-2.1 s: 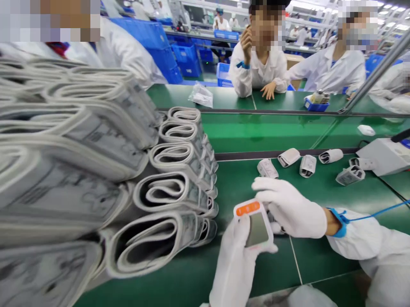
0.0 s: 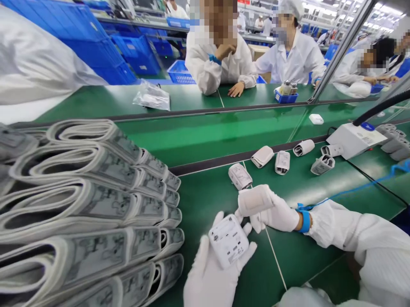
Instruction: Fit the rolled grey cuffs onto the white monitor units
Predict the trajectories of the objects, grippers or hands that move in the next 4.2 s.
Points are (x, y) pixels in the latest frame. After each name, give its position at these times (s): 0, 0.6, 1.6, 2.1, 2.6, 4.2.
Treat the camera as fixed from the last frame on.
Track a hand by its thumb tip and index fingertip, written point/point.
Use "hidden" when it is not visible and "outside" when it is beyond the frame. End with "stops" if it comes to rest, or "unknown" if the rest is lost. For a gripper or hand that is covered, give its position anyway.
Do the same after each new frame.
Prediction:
white monitor unit with orange buttons: (229, 240) (225, 240) (223, 241) (223, 244) (229, 246) (233, 247)
rolled grey cuff: (256, 200) (246, 222) (249, 228) (246, 235) (251, 237) (252, 244)
left hand: (226, 237)/(227, 221) (209, 243)/(210, 221) (235, 248)/(208, 221) (215, 248)/(211, 232) (227, 248)/(218, 246) (244, 237)/(237, 215)
right hand: (265, 184)/(237, 205) (252, 247)/(240, 206) (247, 260)/(241, 201) (247, 274)/(238, 210) (247, 263)/(241, 209) (243, 263)/(232, 217)

